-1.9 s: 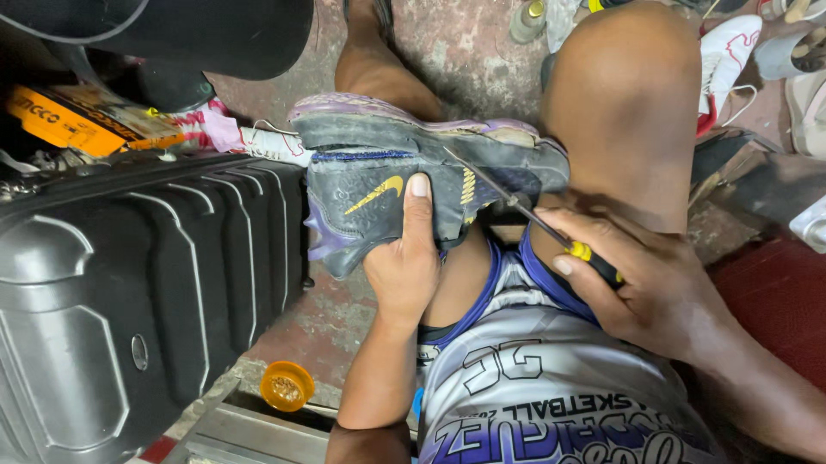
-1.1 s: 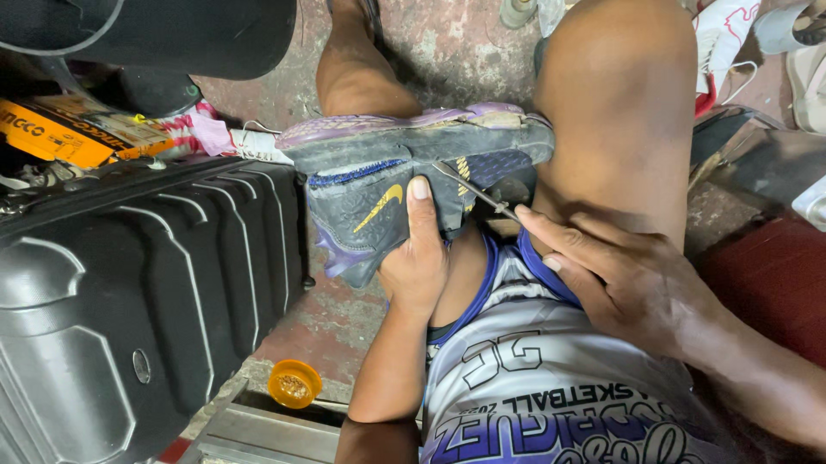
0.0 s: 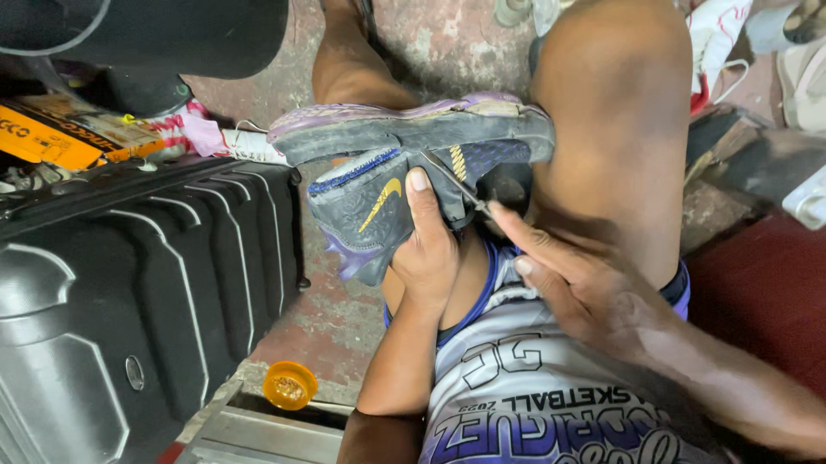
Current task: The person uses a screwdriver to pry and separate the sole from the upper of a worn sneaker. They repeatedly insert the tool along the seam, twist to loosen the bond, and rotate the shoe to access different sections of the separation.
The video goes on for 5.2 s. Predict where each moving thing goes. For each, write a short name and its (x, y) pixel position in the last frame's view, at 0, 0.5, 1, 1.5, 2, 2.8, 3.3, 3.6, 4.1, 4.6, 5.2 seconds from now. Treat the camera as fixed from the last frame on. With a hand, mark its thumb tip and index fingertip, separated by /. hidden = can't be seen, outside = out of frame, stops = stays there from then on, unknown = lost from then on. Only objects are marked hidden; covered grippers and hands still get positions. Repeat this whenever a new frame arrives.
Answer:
worn gray and purple sneaker: (405, 170) (403, 171) (405, 190) (412, 150) (401, 174) (406, 154) (394, 159) (391, 172) (391, 171) (390, 206) (389, 179)
screwdriver with black and yellow handle: (488, 213) (500, 219) (486, 232) (486, 232) (485, 230) (470, 209) (497, 225) (498, 215) (494, 204) (491, 197) (512, 244)
left hand: (419, 180)/(423, 160) (423, 188)/(433, 172) (441, 192)/(455, 168) (461, 175)/(451, 149) (430, 179)/(445, 157) (455, 184)/(450, 156) (427, 182)/(447, 164) (426, 188)/(436, 160) (421, 184)/(429, 158) (434, 209)/(450, 176) (400, 213)/(431, 206)
right hand: (526, 267)/(499, 207) (555, 271)/(521, 211) (521, 295)/(499, 232) (495, 284)/(478, 214) (526, 277)/(497, 217) (488, 263)/(470, 198) (519, 253)/(479, 197) (533, 266)/(510, 207) (539, 249)/(503, 190) (520, 232)/(484, 168) (540, 281)/(518, 222)

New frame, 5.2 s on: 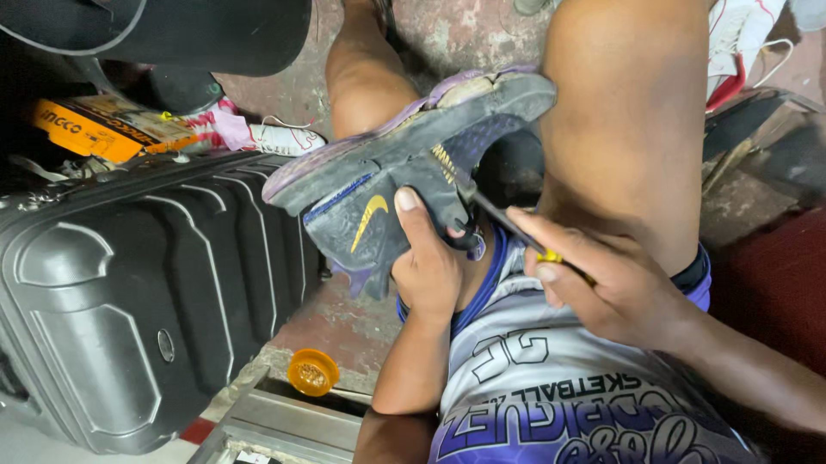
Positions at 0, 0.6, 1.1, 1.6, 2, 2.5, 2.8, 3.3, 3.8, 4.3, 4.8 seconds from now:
worn gray and purple sneaker: (403, 170) (418, 177) (429, 144) (426, 144) (413, 124) (392, 189) (396, 192) (416, 197) (405, 186) (403, 174) (401, 176)
screwdriver with black and yellow handle: (519, 233) (508, 229) (510, 189) (527, 217) (521, 178) (498, 223) (496, 226) (480, 223) (506, 227) (493, 220) (500, 215)
left hand: (412, 204)/(444, 198) (462, 188)/(461, 168) (482, 159)/(475, 135) (472, 155)/(478, 147) (456, 156)/(468, 157) (416, 218)/(435, 212) (430, 215)/(436, 199) (448, 222)/(458, 205) (438, 202)/(451, 189) (435, 192)/(450, 176) (434, 193)/(447, 176)
right hand: (546, 271)/(525, 212) (549, 288)/(526, 222) (537, 250)/(523, 186) (556, 239)/(518, 183) (541, 228)/(521, 166) (549, 277)/(515, 214) (550, 277)/(514, 214) (517, 263)/(489, 206) (553, 279)/(521, 220) (530, 274)/(501, 216) (546, 264)/(515, 205)

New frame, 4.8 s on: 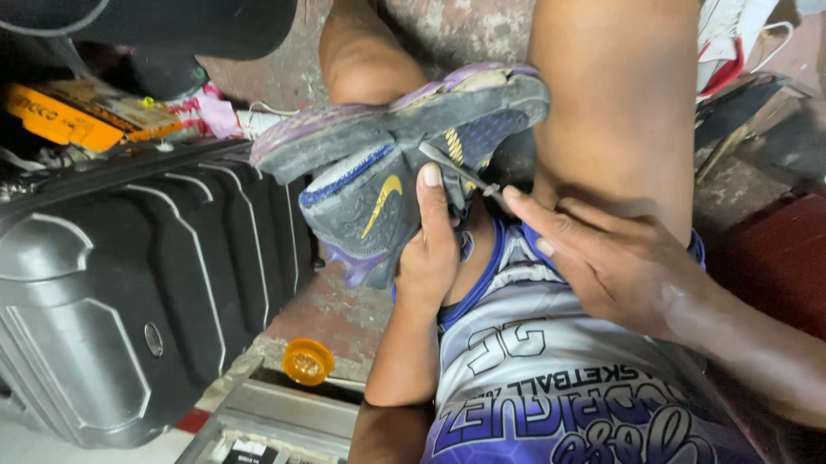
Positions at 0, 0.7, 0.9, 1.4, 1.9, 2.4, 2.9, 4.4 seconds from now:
worn gray and purple sneaker: (395, 159) (402, 168) (399, 164) (420, 154) (408, 161) (404, 149) (402, 148) (408, 169)
screwdriver with black and yellow handle: (501, 198) (506, 208) (503, 200) (533, 183) (509, 209) (521, 218) (505, 191) (508, 203)
left hand: (431, 176)/(443, 158) (441, 186)/(462, 168) (439, 179)/(446, 150) (460, 196)/(444, 155) (465, 187)/(460, 156) (474, 189)/(452, 147) (453, 166)/(448, 134) (460, 176)/(464, 143)
right hand: (548, 249)/(516, 187) (551, 260)/(521, 201) (562, 256)/(520, 186) (549, 232)/(528, 166) (548, 256)/(519, 196) (540, 253)/(508, 192) (546, 250)/(518, 188) (551, 262)/(523, 204)

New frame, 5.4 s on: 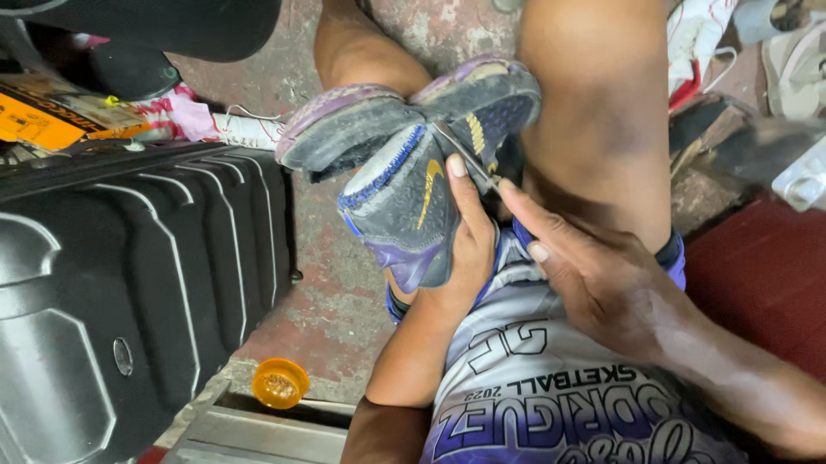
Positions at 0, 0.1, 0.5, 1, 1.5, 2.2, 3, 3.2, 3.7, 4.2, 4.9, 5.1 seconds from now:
worn gray and purple sneaker: (410, 152) (415, 158) (415, 155) (415, 153) (421, 147) (417, 162) (429, 143) (413, 150) (389, 194) (387, 189) (444, 204) (440, 191)
screwdriver with black and yellow handle: (498, 188) (495, 197) (525, 225) (503, 186) (503, 216) (506, 192) (516, 215) (502, 205) (633, 140) (582, 101) (483, 70) (503, 66)
left hand: (465, 169)/(463, 135) (465, 171)/(464, 140) (460, 174)/(465, 144) (464, 185)/(439, 147) (479, 195)/(441, 147) (455, 174)/(442, 150) (451, 162)/(450, 139) (438, 178)/(450, 153) (375, 221)/(393, 218) (370, 255)/(370, 229) (498, 224)/(487, 206) (478, 222)/(474, 204)
right hand: (540, 253)/(515, 191) (530, 257)/(508, 191) (545, 249)/(508, 190) (553, 242)/(519, 183) (518, 249)/(492, 187) (561, 247)/(524, 182) (526, 236)/(496, 181) (527, 243)/(493, 187) (584, 198)/(628, 119) (561, 170)/(546, 135) (472, 191)/(492, 94) (479, 152)/(502, 63)

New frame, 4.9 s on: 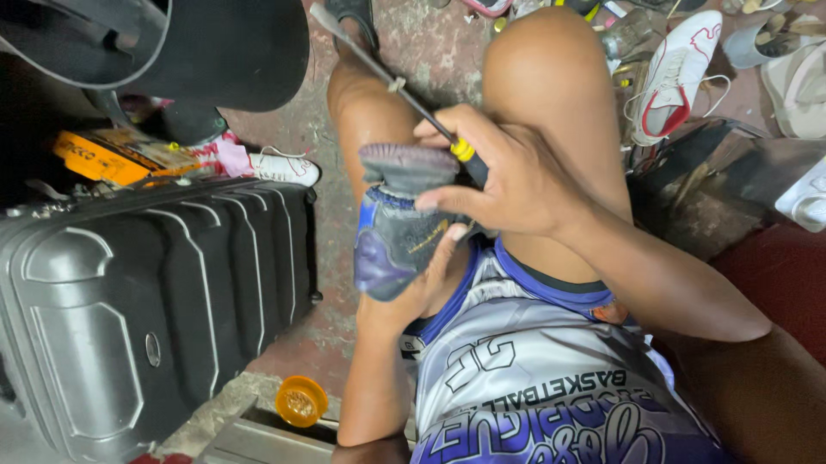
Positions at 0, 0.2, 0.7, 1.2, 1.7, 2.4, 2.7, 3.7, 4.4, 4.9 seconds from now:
worn gray and purple sneaker: (407, 219) (406, 209) (414, 225) (407, 221) (407, 221) (377, 196) (375, 167) (418, 180) (408, 182) (415, 181)
screwdriver with black and yellow handle: (419, 110) (436, 105) (409, 124) (401, 117) (394, 134) (439, 147) (482, 151) (531, 232) (517, 217) (534, 209)
left hand: (460, 235)/(451, 221) (448, 236)/(445, 221) (455, 245)/(449, 224) (446, 345)/(420, 289) (404, 230)/(399, 215) (393, 220)/(345, 192) (407, 191)/(360, 180) (450, 212)/(416, 189) (443, 206)/(401, 168) (446, 216)/(401, 174)
right hand: (422, 206)/(431, 127) (427, 174)/(434, 103) (431, 194)/(423, 119) (430, 193)/(405, 122) (421, 214)/(401, 129) (461, 198)/(443, 146) (504, 200)/(487, 155) (577, 281)/(547, 230) (576, 265)/(536, 217) (546, 233)/(524, 187)

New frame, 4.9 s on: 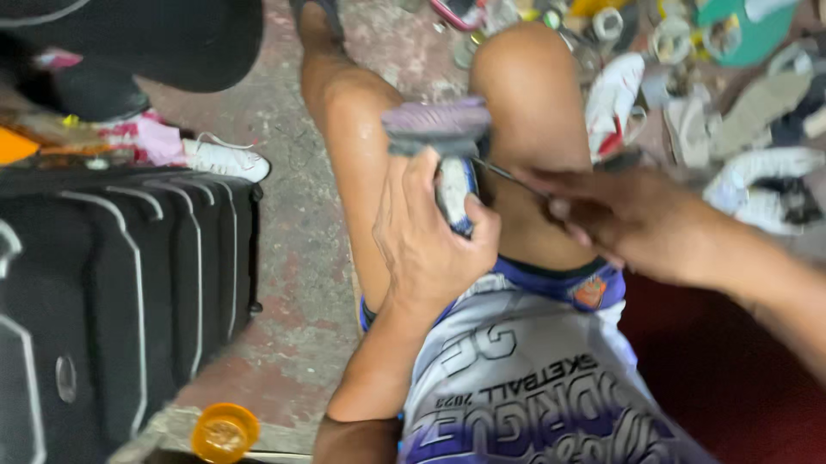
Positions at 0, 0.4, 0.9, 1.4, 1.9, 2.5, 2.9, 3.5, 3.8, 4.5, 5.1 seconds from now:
worn gray and purple sneaker: (443, 155) (429, 150) (416, 122) (409, 113) (397, 115) (401, 129) (380, 148) (404, 162) (409, 157) (412, 178) (393, 125)
screwdriver with black and yellow handle: (539, 196) (596, 124) (438, 48) (436, 39) (399, 42) (397, 32) (515, 31) (553, 55) (552, 67) (523, 145) (494, 136)
left hand: (468, 195)/(433, 144) (474, 180)/(426, 153) (462, 176)/(436, 130) (454, 183)/(432, 146) (432, 162)/(414, 118) (421, 168)/(400, 118) (335, 186)/(314, 167) (333, 207)/(311, 178) (335, 183)/(324, 174) (388, 168)/(364, 176) (428, 199)/(423, 193)
right hand: (554, 219)/(528, 175) (542, 177)/(560, 127) (417, 113)/(435, 53) (409, 91)/(423, 37) (394, 99)/(390, 37) (389, 129)/(402, 46) (494, 82)/(502, 42) (546, 143)/(526, 79) (537, 167)/(534, 96) (510, 190)/(489, 144) (473, 185)/(479, 152)

